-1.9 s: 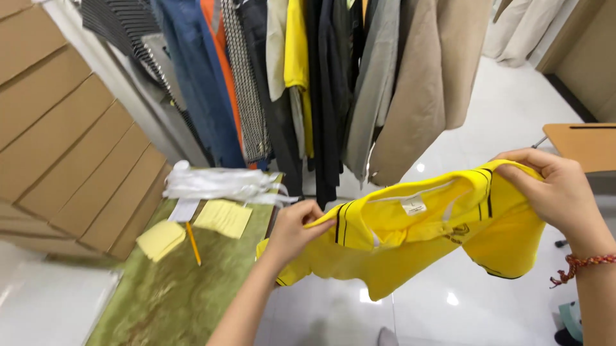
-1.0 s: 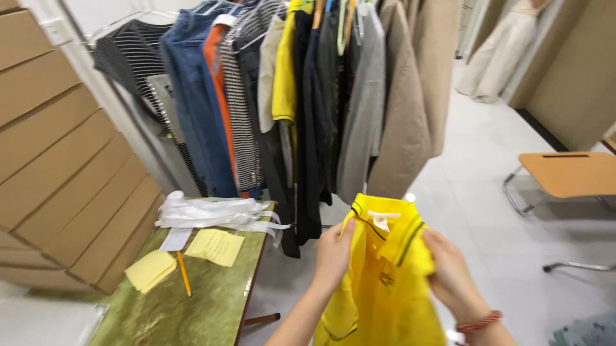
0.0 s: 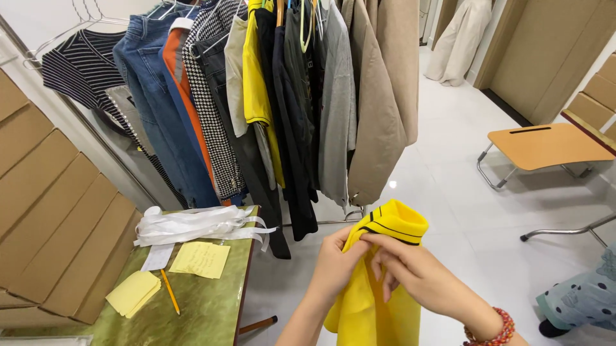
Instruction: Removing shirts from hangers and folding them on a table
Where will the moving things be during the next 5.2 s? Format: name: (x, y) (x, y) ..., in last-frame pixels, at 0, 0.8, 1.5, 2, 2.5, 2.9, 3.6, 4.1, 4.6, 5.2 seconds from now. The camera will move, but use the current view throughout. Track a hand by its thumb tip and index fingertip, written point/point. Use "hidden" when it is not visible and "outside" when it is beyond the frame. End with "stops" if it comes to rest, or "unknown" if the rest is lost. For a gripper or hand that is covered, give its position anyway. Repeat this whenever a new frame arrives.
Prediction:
yellow polo shirt: (380, 284) (370, 259) (377, 281) (369, 284) (360, 268) (343, 276) (276, 308) outside outside outside
left hand: (365, 244)/(370, 245) (349, 231)/(358, 206) (358, 217)/(364, 215) (356, 224)/(365, 220) (318, 258)/(320, 256) (311, 271)/(297, 252) outside outside outside unknown
right hand: (386, 259)/(359, 237) (392, 221)/(407, 221) (393, 233)/(407, 235) (378, 238)/(376, 219) (361, 217)/(367, 200) (340, 233)/(343, 217) (277, 253)/(278, 242) (178, 325)/(171, 318) outside outside

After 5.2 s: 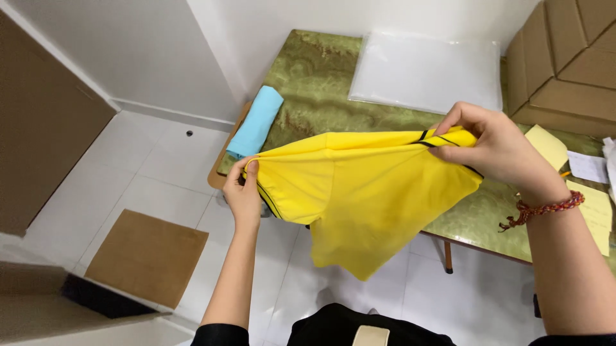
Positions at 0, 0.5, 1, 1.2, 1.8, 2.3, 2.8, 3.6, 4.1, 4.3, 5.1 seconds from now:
yellow polo shirt: (366, 192) (404, 124) (427, 88) (422, 78) (418, 78) (420, 86) (437, 74) (433, 84) (431, 89) (428, 93) (429, 94)
left hand: (253, 161)/(257, 159) (312, 84)/(314, 83) (357, 57)/(356, 58) (362, 47)/(358, 47) (384, 54)/(364, 53) (374, 79)/(369, 65) (415, 79)/(436, 60) (422, 62)/(405, 67) (416, 64)/(415, 64) (412, 70)/(413, 72) (419, 62)/(416, 59)
right hand: (435, 152)/(442, 140) (488, 62)/(496, 50) (476, 33)/(478, 24) (460, 28)/(460, 22) (435, 60)/(437, 52) (391, 91)/(395, 78) (446, 79)/(424, 83) (472, 45)/(470, 60) (461, 61)/(457, 59) (465, 81)/(454, 81) (451, 69)/(458, 74)

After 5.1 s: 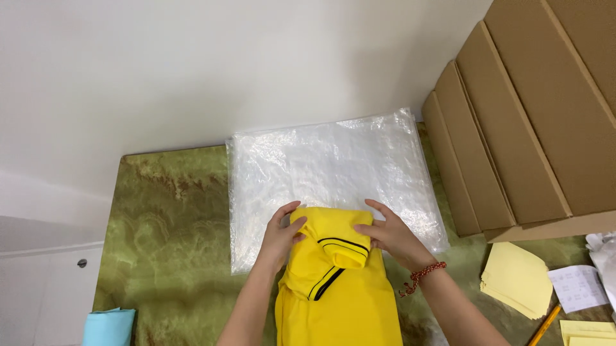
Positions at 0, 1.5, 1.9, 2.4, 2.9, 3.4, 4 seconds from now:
yellow polo shirt: (337, 279) (342, 328) outside outside outside outside outside
left hand: (305, 220)/(302, 203) (314, 278)/(312, 266) (311, 281)/(311, 253) outside outside/(311, 324) outside outside
right hand: (356, 229)/(370, 205) (366, 278)/(375, 274) (366, 296)/(359, 253) outside/(369, 322) outside/(362, 295) outside outside

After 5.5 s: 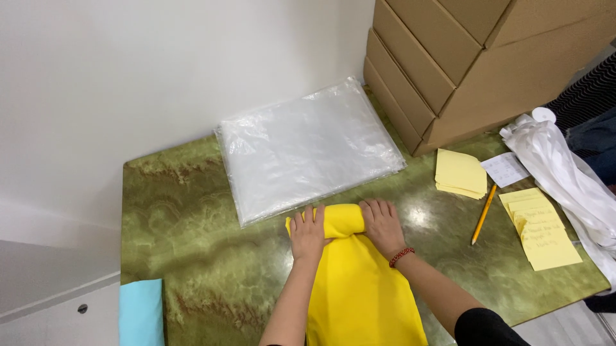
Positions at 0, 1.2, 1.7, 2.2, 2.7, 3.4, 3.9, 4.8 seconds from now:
yellow polo shirt: (354, 269) (350, 292) (351, 302) (351, 308) (355, 320) outside outside outside
left hand: (330, 239)/(320, 207) (313, 269)/(321, 247) (320, 296)/(327, 277) (341, 297)/(339, 276) (325, 318)/(328, 286) outside/(331, 343) outside outside
right hand: (359, 224)/(361, 203) (363, 250)/(370, 245) (346, 279)/(354, 241) (369, 302)/(367, 287) (375, 322)/(372, 273) outside/(357, 335) outside/(267, 336) outside/(152, 331)

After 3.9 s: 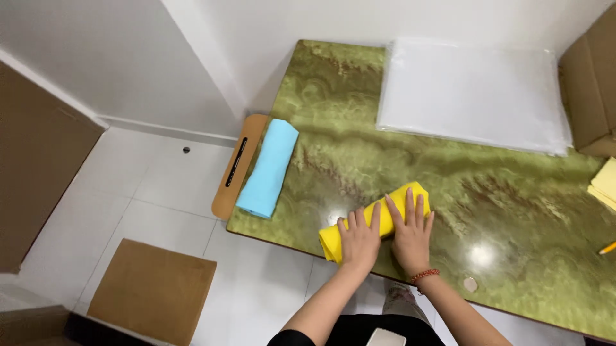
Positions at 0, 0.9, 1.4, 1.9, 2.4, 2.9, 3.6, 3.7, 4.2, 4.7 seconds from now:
yellow polo shirt: (375, 219) (296, 165) (291, 164) (298, 169) hidden hidden hidden hidden hidden hidden
left hand: (372, 229)/(375, 205) (305, 173)/(302, 156) (293, 173)/(295, 154) (366, 195)/(371, 161) outside unknown
right hand: (403, 229)/(386, 198) (310, 172)/(307, 146) (309, 187)/(306, 153) (411, 212)/(409, 198) outside unknown

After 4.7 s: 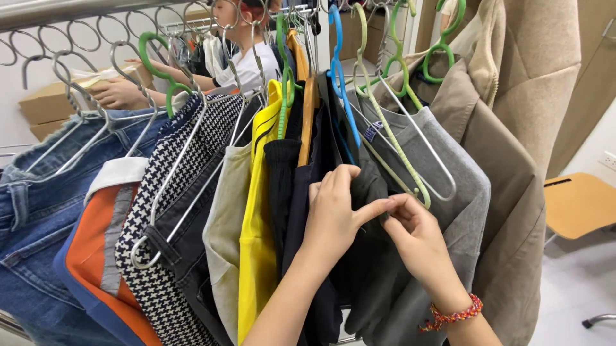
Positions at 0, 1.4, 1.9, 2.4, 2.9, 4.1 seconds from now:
dark gray T-shirt: (371, 235) (372, 246) (378, 275) (428, 297) (493, 340) outside
blue plastic hanger: (342, 96) (322, 119) (321, 95) (326, 142) (326, 142) hidden
left hand: (390, 203)/(359, 179) (359, 199)/(344, 178) (365, 183)/(353, 143) (375, 253)/(362, 223) outside unknown
right hand: (387, 220)/(381, 213) (404, 213)/(398, 202) (402, 203)/(392, 195) (508, 215)/(505, 206) outside outside

